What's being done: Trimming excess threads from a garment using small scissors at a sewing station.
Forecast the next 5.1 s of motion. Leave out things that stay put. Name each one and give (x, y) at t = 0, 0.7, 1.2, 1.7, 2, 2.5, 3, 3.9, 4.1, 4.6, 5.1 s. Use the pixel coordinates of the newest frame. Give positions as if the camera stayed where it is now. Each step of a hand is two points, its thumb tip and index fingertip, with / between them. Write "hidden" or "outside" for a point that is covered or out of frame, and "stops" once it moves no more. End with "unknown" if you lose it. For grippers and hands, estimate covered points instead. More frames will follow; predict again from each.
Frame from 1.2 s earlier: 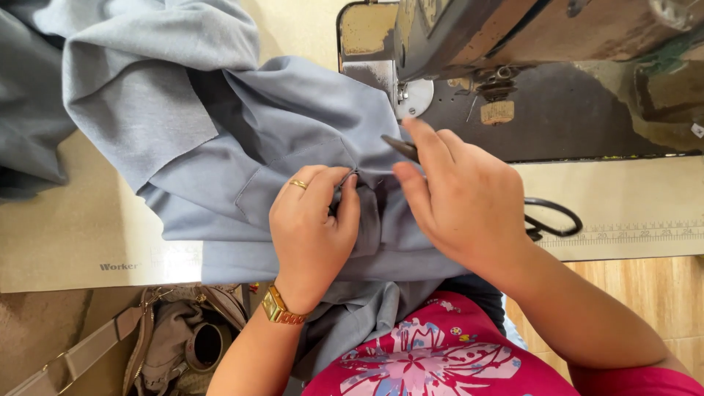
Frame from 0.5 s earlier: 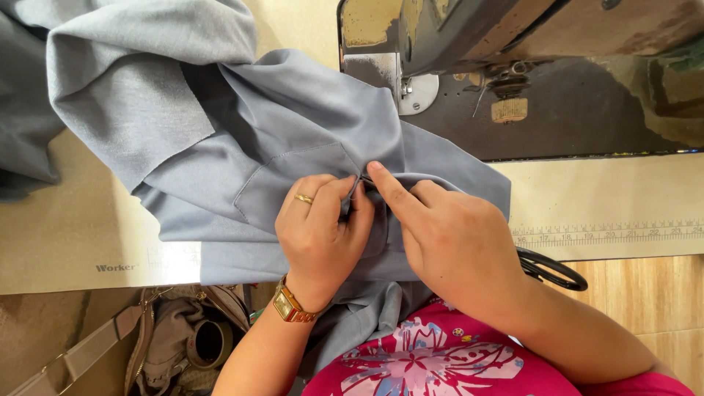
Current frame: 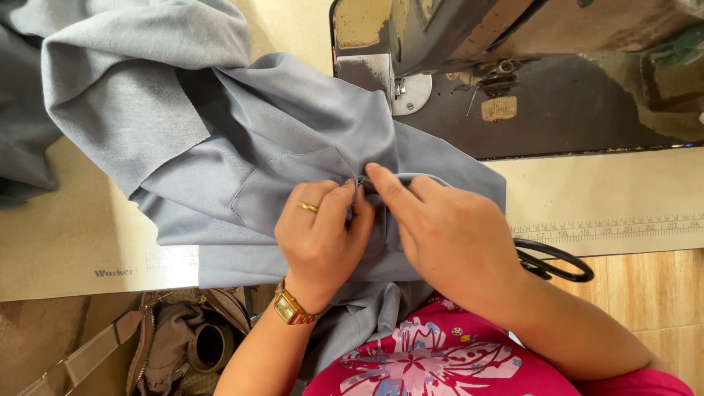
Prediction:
black-handled scissors: (528, 255) (523, 201) (521, 253) (520, 256) (523, 246) (520, 190) (515, 238) (516, 245) (514, 239) (498, 196) (522, 249)
light blue-grey garment: (260, 154) (264, 157) (265, 155) (264, 156) (265, 157) (265, 153) (265, 155) (265, 157) (265, 158) (265, 164) (264, 171)
left hand: (349, 184)/(350, 191) (351, 185)/(323, 165) (334, 175)/(332, 180) (339, 176)/(336, 184) (344, 180)/(338, 189) (311, 172)/(310, 180) (325, 183)/(329, 165) (333, 187)/(335, 174) (335, 188)/(338, 180) (304, 195)/(315, 190) (328, 189)/(325, 197)
right hand: (399, 208)/(374, 170) (387, 179)/(401, 181) (396, 208)/(355, 166) (393, 201)/(357, 157) (391, 194)/(361, 154) (379, 148)/(406, 158) (392, 188)/(346, 149) (389, 193)/(346, 148) (382, 188)/(348, 148) (363, 160)/(374, 167) (393, 192)/(363, 130)

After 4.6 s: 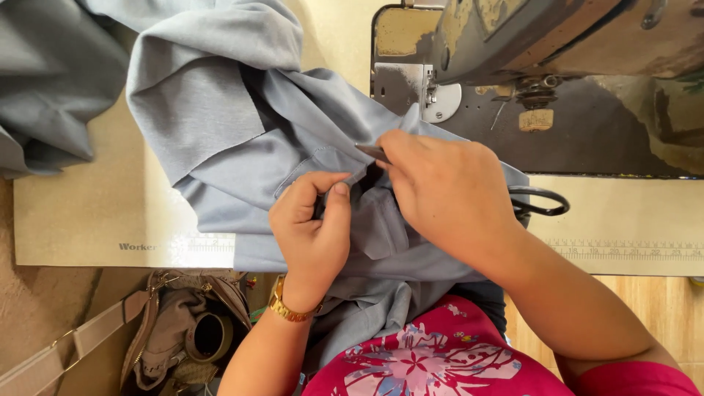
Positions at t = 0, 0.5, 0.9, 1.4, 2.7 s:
black-handled scissors: (523, 201) (548, 249) (536, 252) stops
left hand: (336, 186)/(347, 183) (362, 182)/(358, 190) (363, 185)/(359, 187) (361, 187)/(357, 190) (355, 193)/(352, 194)
right hand: (395, 159)/(405, 167) (425, 190)/(404, 128) (410, 204)/(373, 164) (411, 205)/(369, 166) (409, 210)/(364, 167)

